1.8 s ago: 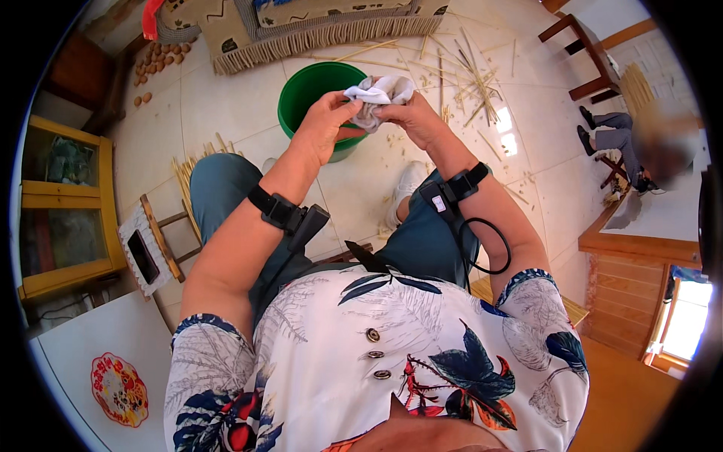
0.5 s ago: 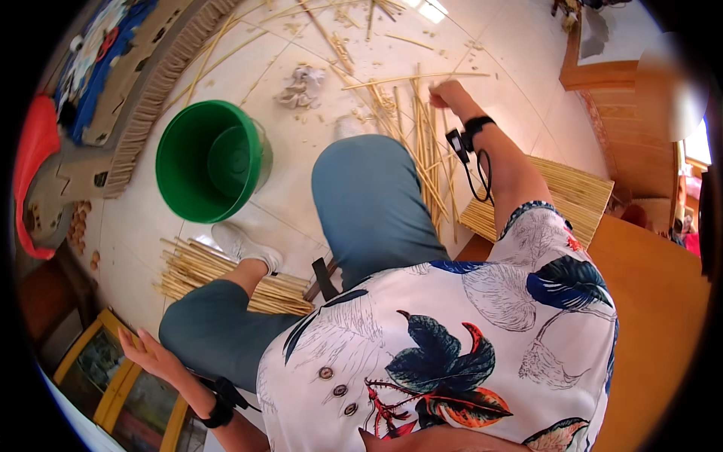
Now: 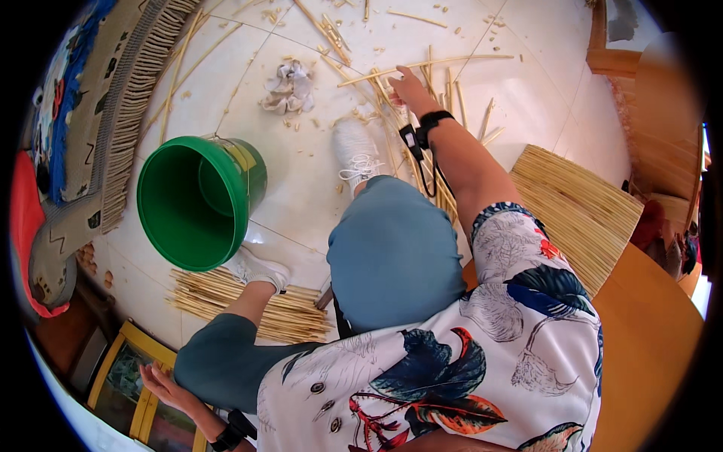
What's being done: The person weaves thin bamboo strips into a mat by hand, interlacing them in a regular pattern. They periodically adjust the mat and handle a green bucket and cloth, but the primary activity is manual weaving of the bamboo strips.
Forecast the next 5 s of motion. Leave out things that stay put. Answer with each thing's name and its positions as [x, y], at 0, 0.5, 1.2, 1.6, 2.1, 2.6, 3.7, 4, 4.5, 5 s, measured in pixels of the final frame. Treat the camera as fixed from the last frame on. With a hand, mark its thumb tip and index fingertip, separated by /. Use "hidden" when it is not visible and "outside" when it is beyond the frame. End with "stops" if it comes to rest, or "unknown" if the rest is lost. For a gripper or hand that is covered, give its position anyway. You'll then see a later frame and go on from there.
large bundle of bamboo strips: [424, 141] [424, 141] [436, 151] [429, 147] [389, 129] [408, 130] [415, 120] [419, 121] [457, 74] outside
left hand: [154, 371]/[142, 366] [157, 381]/[147, 374] [164, 384]/[154, 379] [163, 384]/[154, 380] [165, 387]/[156, 382] [166, 388]/[157, 382] [171, 391]/[161, 386] [169, 392]/[161, 387] [175, 370]/[165, 364] [168, 328]/[155, 325]
right hand: [390, 80]/[398, 71] [427, 77]/[435, 69] [447, 188]/[466, 171] [426, 171]/[457, 157] [383, 173]/[418, 152] [405, 167]/[434, 146] [411, 154]/[425, 149] [413, 153]/[424, 147] [430, 119]/[432, 111] outside

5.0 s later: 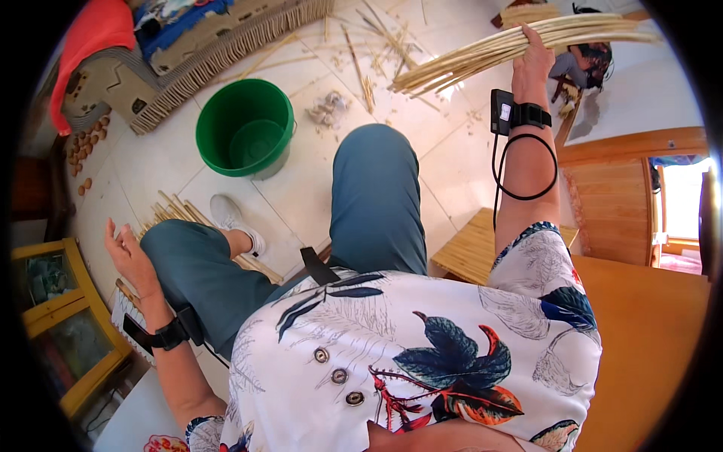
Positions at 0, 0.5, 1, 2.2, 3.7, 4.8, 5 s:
large bundle of bamboo strips: [520, 43] [356, 24] [183, 52] [190, 125] [193, 196] stops
clean white cloth: hidden [178, 322] [178, 322] [178, 322] [178, 322] [174, 276] [128, 281]
left hand: [125, 228]/[113, 217] [147, 195]/[165, 161] [143, 259]/[114, 190] [196, 241]/[175, 221] [204, 261]/[195, 262] [194, 296]/[173, 284] [164, 335]/[133, 294]
right hand: [526, 28]/[537, 26] outside [76, 86]/[81, 68] [122, 222]/[123, 206] [167, 200]/[156, 200] [157, 206]/[149, 204] [158, 203]/[140, 193]

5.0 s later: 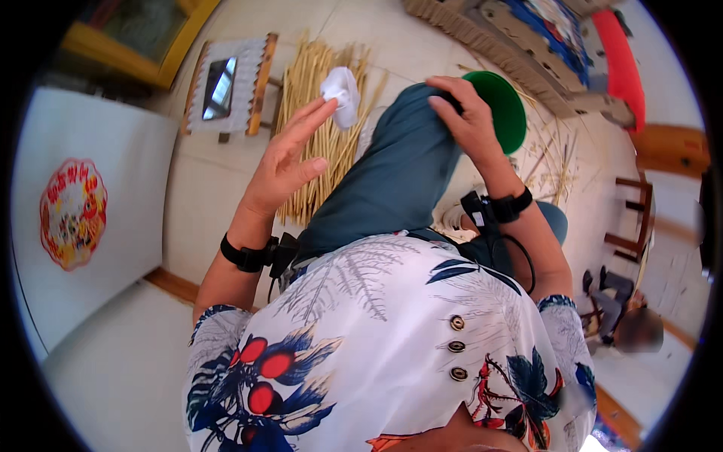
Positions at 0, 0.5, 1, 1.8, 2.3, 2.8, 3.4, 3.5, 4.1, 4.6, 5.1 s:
clean white cloth: [340, 96] [528, 139] [572, 162] [551, 144] [546, 144] [545, 144] [543, 143] [544, 143] [541, 137] [550, 143] [556, 155]
small bunch of bamboo strips: hidden hidden hidden [351, 136] [354, 133] [354, 132] [348, 135] [347, 134] [363, 131] [355, 102] [490, 74]
left hand: [326, 163]/[332, 107] [489, 58]/[513, 61] [334, 99]/[333, 94] [341, 144]/[329, 137] [344, 152]/[341, 154] [344, 159]/[342, 160] [342, 163]/[338, 164] [343, 162]/[340, 163] [361, 150]/[362, 146] [348, 121]/[351, 122] [485, 98]/[476, 98]
right hand: [434, 103]/[434, 83] [524, 143]/[516, 124] [590, 167]/[578, 149] [576, 150]/[561, 140] [573, 151]/[556, 141] [570, 152]/[554, 141] [568, 149]/[551, 139] [569, 150]/[552, 140] [552, 140]/[542, 130] [567, 141]/[557, 132] [558, 148]/[560, 135]

